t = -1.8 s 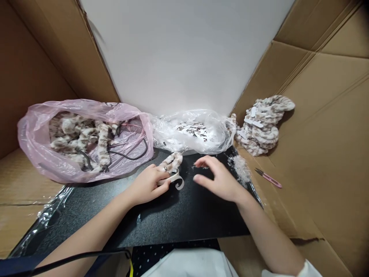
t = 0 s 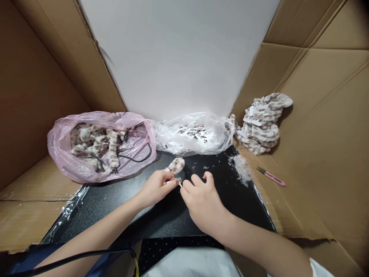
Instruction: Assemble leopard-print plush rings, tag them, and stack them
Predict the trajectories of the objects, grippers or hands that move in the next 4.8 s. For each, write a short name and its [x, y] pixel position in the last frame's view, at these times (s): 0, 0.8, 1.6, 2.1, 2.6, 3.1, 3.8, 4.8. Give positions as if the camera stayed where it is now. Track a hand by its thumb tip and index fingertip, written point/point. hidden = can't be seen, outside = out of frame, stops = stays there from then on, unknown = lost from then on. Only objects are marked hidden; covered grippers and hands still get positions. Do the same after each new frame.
leopard-print plush ring: [175, 166] [158, 162] [189, 175] [194, 181] [195, 178] [194, 177] [191, 172] [199, 188]
roll of white tape: [170, 179] [160, 177] [158, 173] stops
strip of white tape: [180, 184] [201, 168] [220, 172] [195, 175] [198, 172] [192, 175] [189, 178] [186, 179]
left hand: [180, 180]/[166, 186] [172, 182]/[165, 181] [188, 168]/[192, 176] [191, 170]/[189, 172] [193, 172]/[189, 174] [193, 173]/[189, 173] [190, 166]/[190, 167] [185, 198]/[200, 194]
right hand: [186, 195]/[183, 193] [203, 177]/[203, 173] [220, 159]/[220, 169] [196, 175]/[201, 182] [197, 173]/[200, 179] [192, 174]/[198, 181] [198, 168]/[200, 168] [186, 185]/[188, 175]

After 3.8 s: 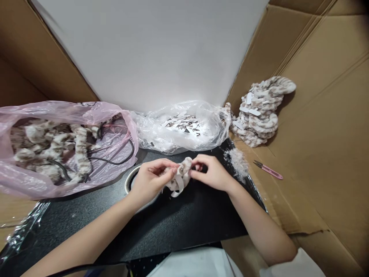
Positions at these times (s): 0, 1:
leopard-print plush ring: [181, 176] [191, 194]
left hand: [180, 170]/[180, 170] [175, 209]/[192, 203]
right hand: [190, 170]/[192, 169] [176, 192]/[178, 177]

